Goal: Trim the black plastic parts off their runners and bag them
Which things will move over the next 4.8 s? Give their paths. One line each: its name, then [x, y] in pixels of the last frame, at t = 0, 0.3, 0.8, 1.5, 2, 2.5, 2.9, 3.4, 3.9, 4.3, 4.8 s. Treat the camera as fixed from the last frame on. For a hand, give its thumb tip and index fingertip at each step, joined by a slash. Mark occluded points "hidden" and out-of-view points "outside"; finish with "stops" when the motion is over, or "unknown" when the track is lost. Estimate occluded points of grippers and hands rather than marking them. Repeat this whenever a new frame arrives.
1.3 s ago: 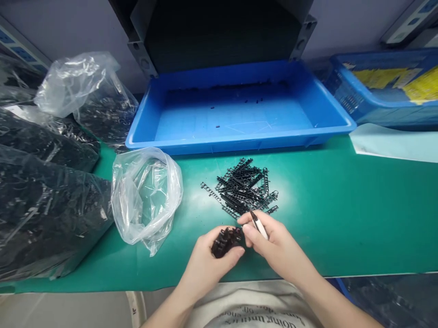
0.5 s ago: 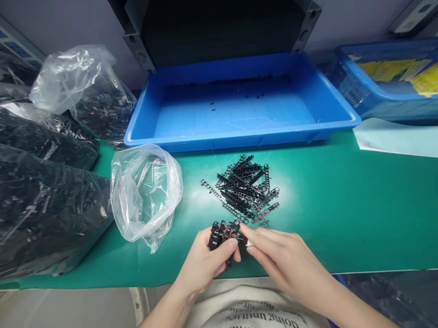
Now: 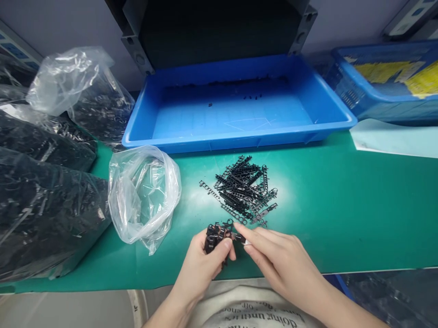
white-handled trimming knife: [246, 242] [248, 222] [250, 241] [244, 238] [242, 239] [256, 200] [259, 203] [275, 206] [254, 230] [250, 236] [247, 234]
bunch of black plastic parts: [218, 236] [201, 231] [203, 227] [208, 233] [207, 236] [124, 195] [131, 188] [152, 195] stops
left hand: [232, 234]/[229, 247] [210, 224]/[212, 234] [224, 231]/[220, 232] [234, 235]/[230, 226] [233, 232]/[226, 231] [151, 192]/[129, 186] [149, 182]/[134, 191] [232, 219]/[238, 210] [242, 229]/[243, 226] [241, 229]/[240, 229] [241, 226]/[240, 230]
right hand: [250, 244]/[234, 225] [239, 223]/[243, 217] [251, 237]/[241, 236] [246, 240]/[230, 224] [244, 240]/[231, 224] [251, 203]/[252, 197] [258, 203]/[255, 201] [257, 207]/[258, 215] [259, 232]/[239, 216] [253, 236]/[238, 221] [251, 236]/[237, 220]

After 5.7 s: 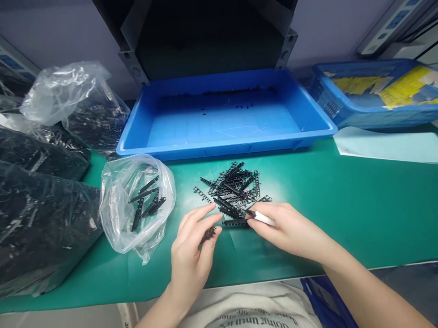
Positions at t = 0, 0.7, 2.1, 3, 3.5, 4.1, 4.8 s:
white-handled trimming knife: [262, 218] [247, 234] [266, 236] [247, 241] [245, 242] [246, 215] [253, 233]
bunch of black plastic parts: [207, 235] [217, 230] [203, 225] [218, 235] [218, 236] [208, 233] [197, 227]
left hand: [214, 226]/[223, 221] [230, 228]/[232, 229] [224, 221]/[228, 225] [240, 236]/[236, 245] [239, 234]/[235, 251] [222, 225]/[224, 244] [214, 226]/[209, 230]
right hand: [250, 218]/[255, 229] [250, 235]/[234, 224] [265, 227]/[254, 228] [249, 243]/[235, 226] [247, 244]/[232, 228] [240, 218]/[242, 213] [244, 228]/[234, 230]

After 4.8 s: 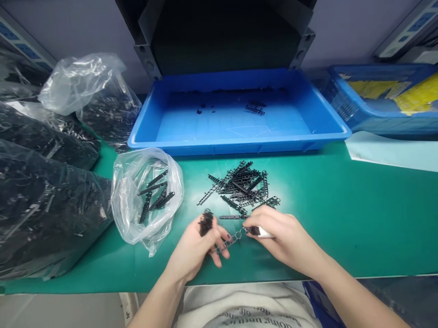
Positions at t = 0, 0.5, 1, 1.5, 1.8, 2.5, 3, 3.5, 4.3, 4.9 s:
white-handled trimming knife: [263, 232] [247, 239] [245, 241] [258, 217] [252, 214] [268, 228] [250, 240] [247, 235] [254, 235] [261, 223]
bunch of black plastic parts: [206, 223] [218, 232] [218, 232] [215, 231] [204, 227] [219, 230] [220, 233] [218, 234] stops
left hand: [224, 223]/[217, 227] [239, 234]/[233, 242] [237, 233]/[232, 240] [231, 227]/[224, 245] [218, 221]/[216, 230] [241, 235]/[233, 229] [240, 233]/[236, 227] [239, 229]/[232, 227] unknown
right hand: [253, 227]/[243, 229] [249, 242]/[234, 227] [249, 242]/[235, 227] [247, 217]/[247, 207] [248, 215]/[248, 213] [256, 228]/[246, 219] [253, 241]/[238, 228] [251, 237]/[239, 220] [239, 229]/[234, 234] [248, 219]/[252, 233]

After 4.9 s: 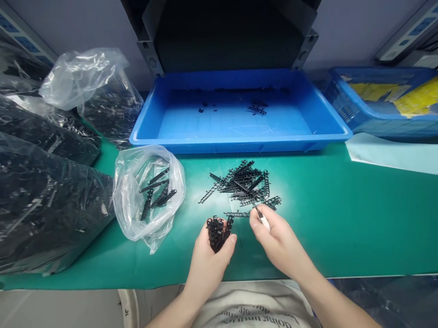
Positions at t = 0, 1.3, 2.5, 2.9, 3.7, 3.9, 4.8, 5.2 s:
white-handled trimming knife: [264, 220] [247, 231] [243, 235] [260, 207] [261, 223] [249, 231] [258, 212] [273, 199]
bunch of black plastic parts: [218, 233] [161, 192] stops
bunch of black plastic parts: hidden [232, 223] [232, 226] [218, 224] [216, 228] [217, 230] [213, 220] [206, 226]
left hand: [233, 231]/[226, 230] [237, 227]/[234, 223] [237, 229]/[234, 235] [226, 225]/[223, 229] [236, 226]/[233, 220] [238, 227]/[234, 222] [227, 219]/[222, 229] [222, 216]/[221, 226]
right hand: [251, 217]/[254, 231] [250, 231]/[234, 218] [245, 237]/[231, 221] [248, 207]/[247, 195] [253, 224]/[243, 208] [251, 234]/[237, 219] [247, 211]/[247, 195] [259, 201]/[257, 201]

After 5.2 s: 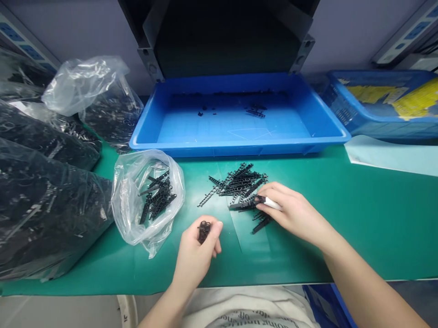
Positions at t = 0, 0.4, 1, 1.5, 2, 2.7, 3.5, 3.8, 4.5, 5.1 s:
white-handled trimming knife: [271, 203] [265, 220] [246, 238] [244, 238] [240, 237] [258, 190] [253, 193] [264, 211] [248, 236] [247, 238]
bunch of black plastic parts: [204, 231] [225, 237] [221, 234] [219, 236] [217, 236] [216, 235] [204, 229] [196, 224] [217, 233] [220, 234]
left hand: [220, 221]/[219, 231] [244, 234]/[244, 229] [242, 231]/[234, 232] [236, 230]/[231, 230] [234, 229]/[231, 228] [233, 232]/[226, 245] [220, 221]/[220, 225] [215, 216]/[218, 212] [237, 230]/[236, 232] [239, 230]/[236, 236]
right hand: [258, 205]/[256, 205] [249, 219]/[246, 223] [249, 240]/[234, 224] [247, 241]/[233, 224] [244, 240]/[232, 221] [250, 191]/[246, 184] [246, 195]/[243, 190] [253, 206]/[243, 207] [252, 239]/[234, 224] [252, 240]/[234, 226]

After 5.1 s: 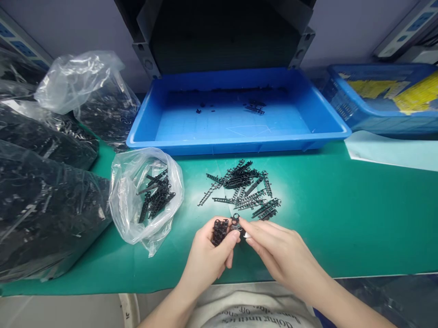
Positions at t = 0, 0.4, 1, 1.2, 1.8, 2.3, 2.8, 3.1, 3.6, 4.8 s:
white-handled trimming knife: [246, 235] [249, 224] [251, 215] [254, 215] [244, 231] [241, 232] [239, 229] [261, 204] [269, 202] [244, 230]
bunch of black plastic parts: [220, 231] [210, 225] [201, 222] [212, 225] [215, 228] [214, 228] [212, 228] [208, 224] [197, 219] [217, 224]
left hand: [239, 227]/[235, 233] [224, 219]/[223, 225] [215, 216]/[217, 220] [233, 225]/[231, 223] [235, 225]/[231, 224] [233, 224]/[229, 235] [231, 222]/[227, 231] [223, 219]/[221, 236] [214, 213]/[216, 220] [237, 223]/[232, 224]
right hand: [252, 237]/[233, 223] [244, 224]/[236, 207] [242, 214]/[234, 217] [238, 217]/[234, 222] [247, 231]/[233, 217] [244, 233]/[231, 219] [241, 231]/[231, 216] [251, 205]/[249, 195] [259, 201]/[253, 202] [248, 231]/[234, 218]

